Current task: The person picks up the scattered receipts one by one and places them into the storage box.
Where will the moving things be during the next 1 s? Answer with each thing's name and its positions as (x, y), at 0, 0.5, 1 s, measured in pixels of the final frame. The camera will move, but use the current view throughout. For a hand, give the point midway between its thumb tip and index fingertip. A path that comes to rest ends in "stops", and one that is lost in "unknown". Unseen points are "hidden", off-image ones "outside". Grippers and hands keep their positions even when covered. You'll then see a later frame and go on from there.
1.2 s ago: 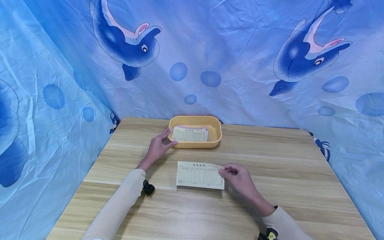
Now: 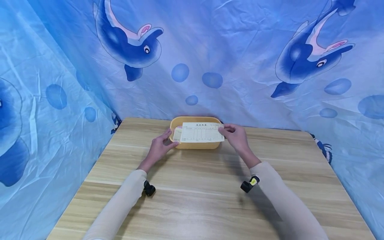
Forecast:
pale yellow paper receipt: (202, 133) (197, 124) (192, 131)
right hand: (217, 127) (210, 120) (203, 124)

